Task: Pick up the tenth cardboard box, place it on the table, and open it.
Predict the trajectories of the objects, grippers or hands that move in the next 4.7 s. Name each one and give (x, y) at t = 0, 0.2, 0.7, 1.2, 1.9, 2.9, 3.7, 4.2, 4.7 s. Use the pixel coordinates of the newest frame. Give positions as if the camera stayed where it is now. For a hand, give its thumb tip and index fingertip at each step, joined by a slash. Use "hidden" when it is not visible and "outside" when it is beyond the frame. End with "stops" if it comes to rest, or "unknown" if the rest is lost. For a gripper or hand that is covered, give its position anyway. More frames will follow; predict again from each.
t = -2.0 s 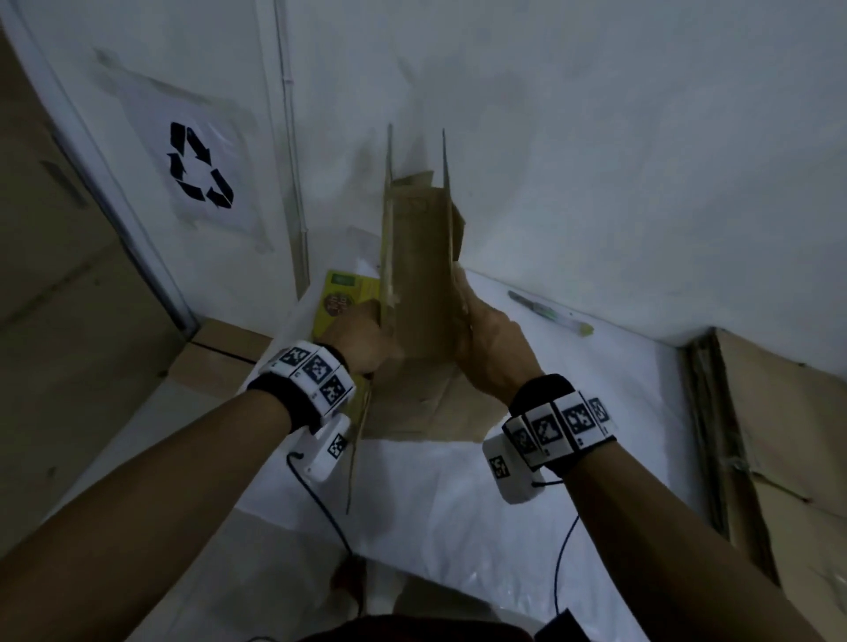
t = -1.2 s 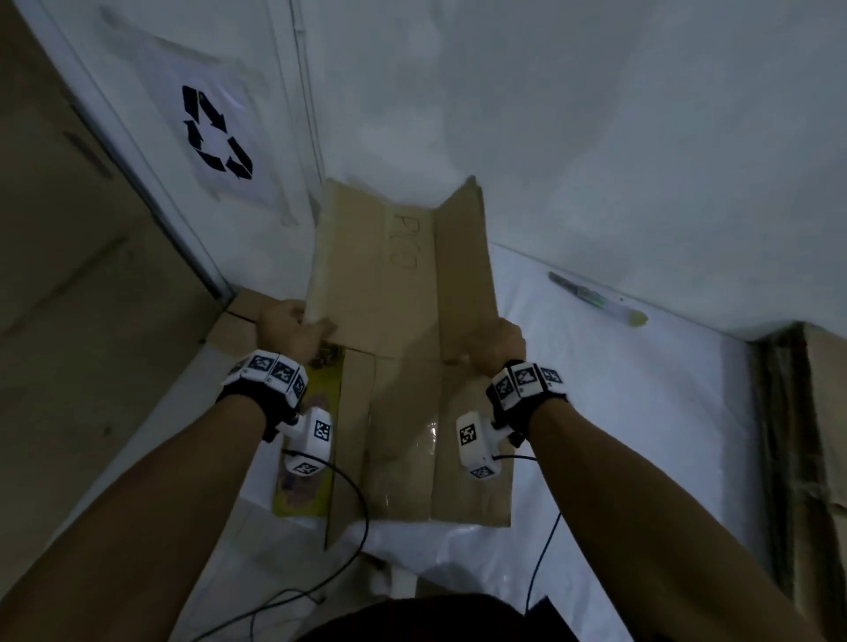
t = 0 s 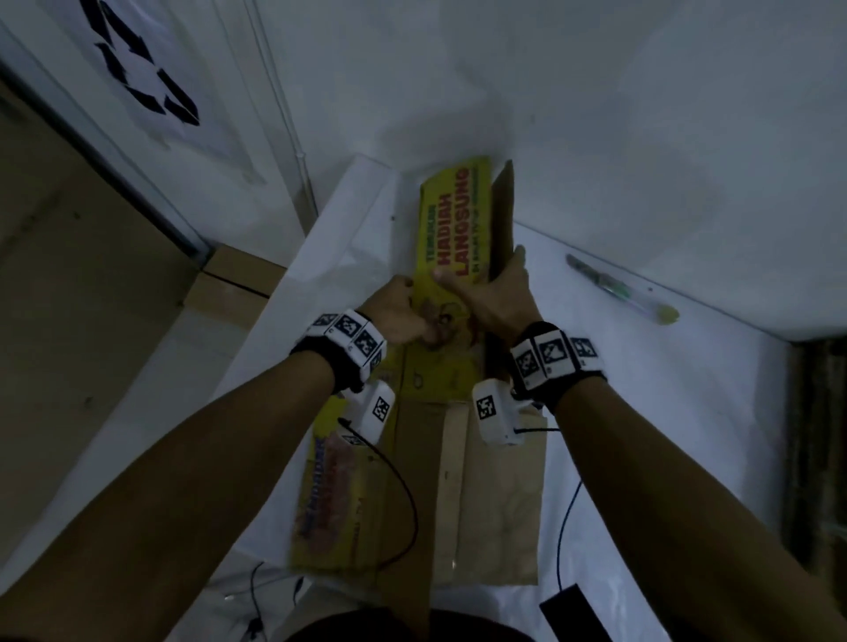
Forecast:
cardboard box marked PICO with yellow print: (437, 384) (448, 392) (453, 409) (457, 405) (445, 433) (444, 469) (421, 370) (412, 353) (410, 349)
left hand: (448, 332)/(419, 292) (439, 304)/(420, 302) (399, 299)/(397, 306) (412, 286)/(409, 290) (352, 287)/(328, 302) (385, 391)/(349, 343) (420, 352)/(388, 255) (406, 329)/(406, 228) (398, 328)/(390, 239)
right hand: (440, 268)/(514, 251) (504, 283)/(517, 271) (476, 272)/(522, 251) (450, 283)/(505, 257) (571, 360)/(557, 315) (522, 391)/(529, 346) (456, 357)/(518, 290) (469, 275)/(509, 228) (383, 399)/(446, 321)

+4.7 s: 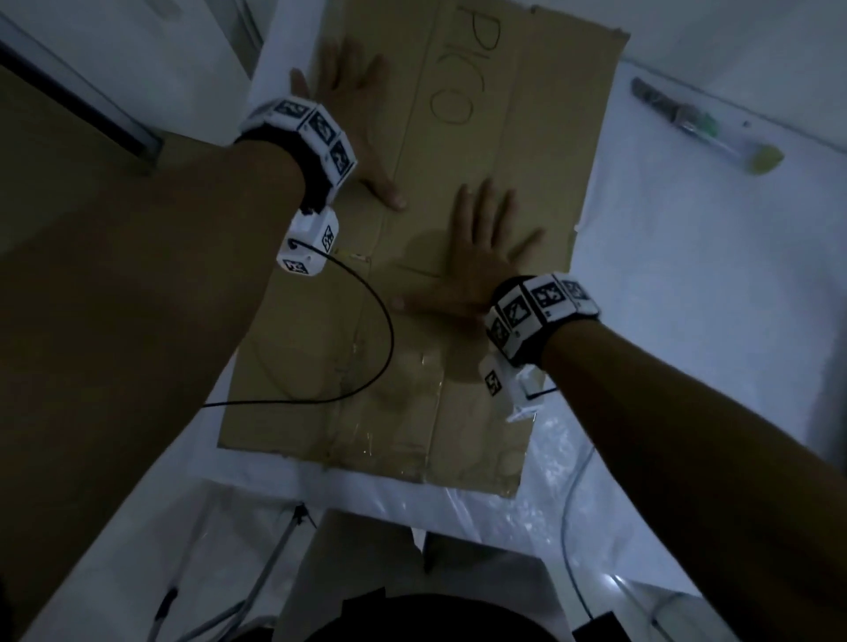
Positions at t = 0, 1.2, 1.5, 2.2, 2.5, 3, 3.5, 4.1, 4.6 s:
cardboard box marked PICO with yellow print: (421, 238) (427, 237) (428, 248) (425, 271) (419, 270) (608, 356) outside outside outside
left hand: (401, 210)/(375, 76) (385, 379)/(329, 280) (383, 379)/(327, 275) (340, 328)/(297, 290) (343, 246)/(257, 185) (530, 320)/(509, 301) outside outside outside
right hand: (393, 306)/(465, 195) (415, 337)/(465, 276) (402, 384)/(464, 309) (489, 338)/(585, 305) (534, 231)/(565, 252) (803, 289)/(796, 255) outside outside outside

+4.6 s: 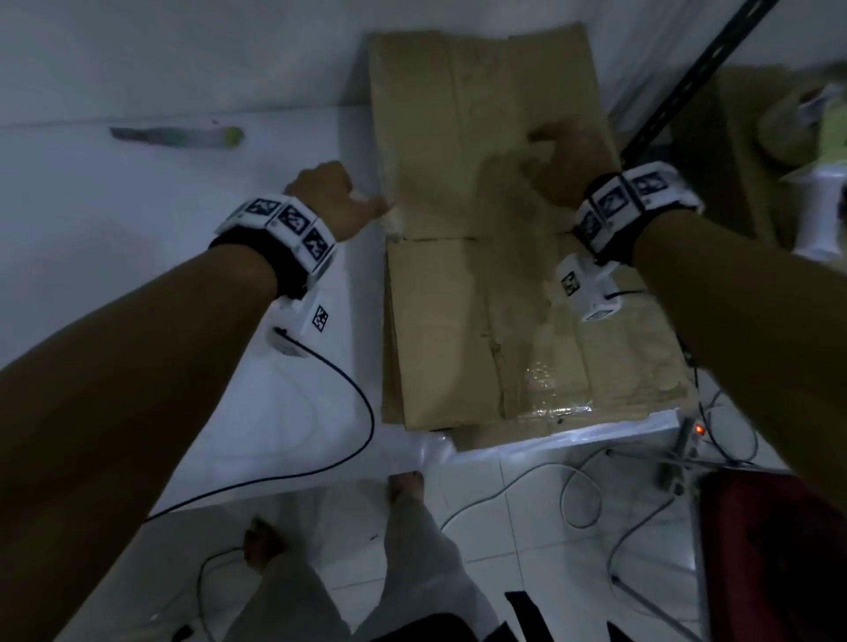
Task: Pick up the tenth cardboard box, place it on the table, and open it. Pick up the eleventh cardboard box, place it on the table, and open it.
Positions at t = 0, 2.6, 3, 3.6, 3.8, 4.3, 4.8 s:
cardboard box marked PICO with yellow print: (510, 232) hidden hidden hidden hidden (340, 211) (340, 211)
left hand: (397, 199)/(352, 202) outside outside outside outside outside outside
right hand: (523, 156)/(537, 133) (3, 398)/(33, 392) (104, 342)/(104, 343) outside/(10, 358) outside outside outside

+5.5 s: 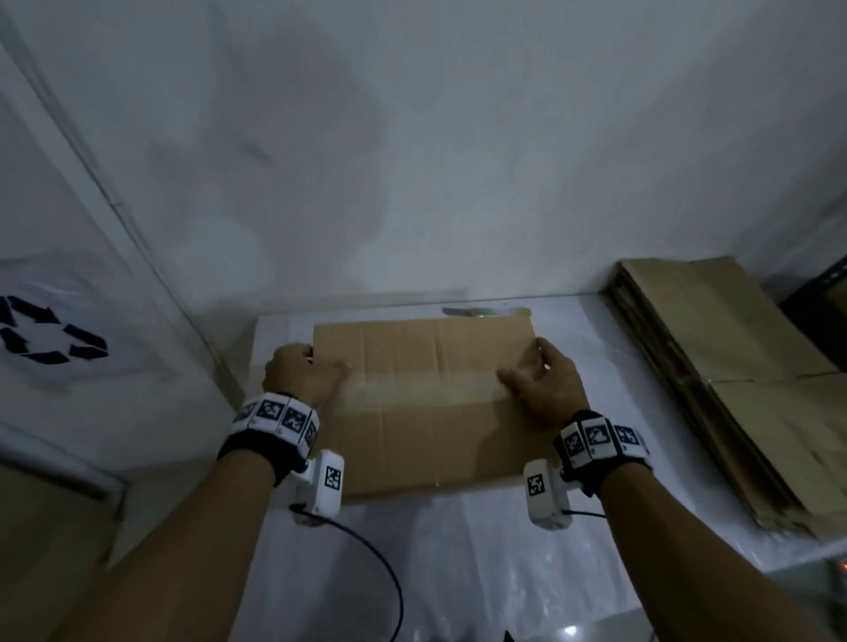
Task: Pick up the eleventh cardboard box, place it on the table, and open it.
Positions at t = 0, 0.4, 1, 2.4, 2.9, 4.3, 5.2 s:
plain brown taped cardboard box: (423, 401) (444, 393) (450, 374) (443, 378) (442, 382) stops
utility knife with yellow end: (486, 312) (486, 312) (487, 311) (416, 366) (425, 366) (414, 363) (425, 368)
left hand: (350, 361)/(333, 376) (415, 387)/(350, 342) (493, 382)/(456, 327) (392, 420)/(343, 365) stops
right hand: (501, 370)/(540, 338) (494, 354)/(513, 334) (502, 335)/(486, 308) (379, 378)/(376, 378) (402, 377)/(392, 373) (387, 382)/(372, 382) (397, 381)/(392, 380)

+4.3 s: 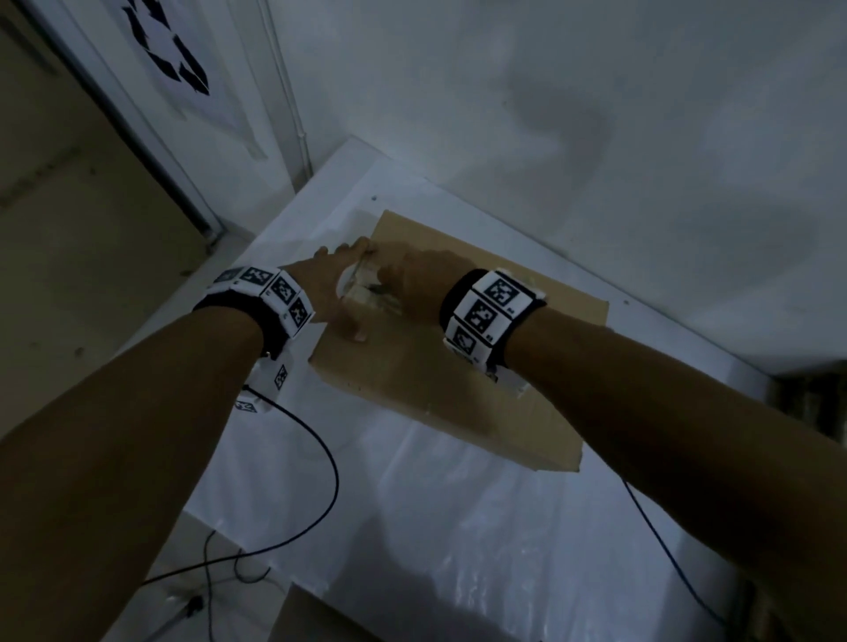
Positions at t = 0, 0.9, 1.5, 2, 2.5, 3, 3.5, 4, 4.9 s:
plain brown taped cardboard box: (457, 342) (455, 340) (472, 342) (479, 349) (480, 355) (482, 362) (474, 372) (476, 376) (446, 363)
utility knife with yellow end: (443, 291) (449, 305) (534, 329) (602, 354) (595, 377) (589, 381) (594, 397) (581, 403) (678, 438)
left hand: (369, 340)/(364, 236) (371, 335)/(367, 236) (434, 334)/(451, 293) (460, 365)/(445, 287) (467, 372)/(461, 323) (469, 398)/(451, 356) (463, 404)/(448, 354) (459, 410)/(450, 360) (488, 366)/(444, 322)
right hand: (395, 289)/(386, 279) (406, 297)/(407, 291) (461, 322)/(459, 319) (517, 346)/(519, 344) (519, 350)/(546, 375) (518, 361)/(538, 379) (529, 373)/(555, 395) (514, 372)/(532, 389) (575, 428)/(568, 429)

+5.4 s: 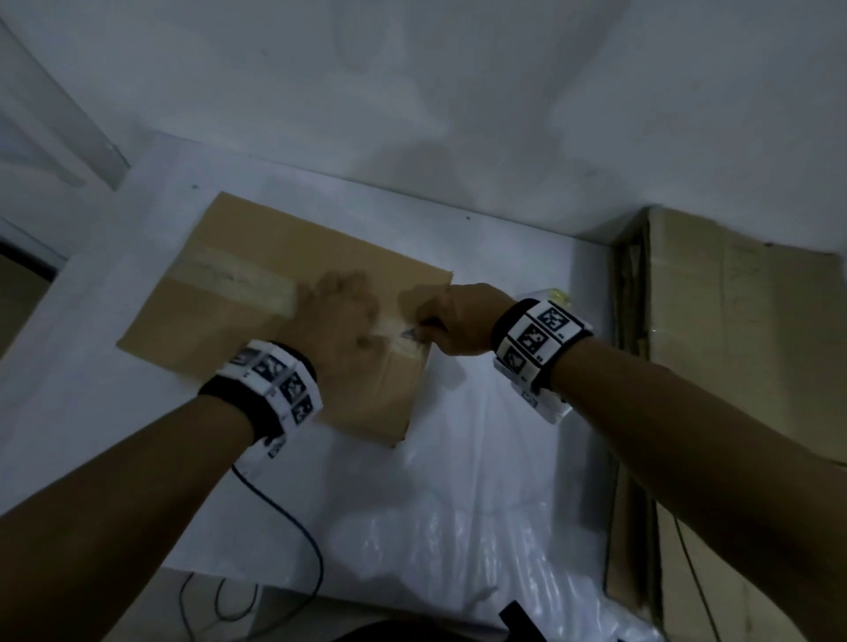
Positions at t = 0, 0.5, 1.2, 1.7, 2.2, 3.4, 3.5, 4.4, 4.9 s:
plain brown taped cardboard box: (291, 311) (295, 314) (297, 315) (305, 342) (330, 339) (348, 374) (350, 377) (335, 295) (300, 262)
utility knife with yellow end: (483, 318) (487, 357) (492, 393) (503, 395) (527, 343) (530, 299) (521, 299) (437, 329) (470, 288)
left hand: (381, 340)/(366, 331) (404, 348)/(378, 330) (382, 330)/(378, 306) (384, 356)/(413, 296) (429, 308)/(401, 284) unknown
right hand: (411, 328)/(433, 336) (427, 341)/(443, 362) (431, 364)/(446, 381) (436, 373)/(443, 362) (460, 326)/(465, 313) (481, 289)/(482, 291) (477, 282)/(482, 287) (364, 347)/(374, 314) (435, 304)/(388, 267)

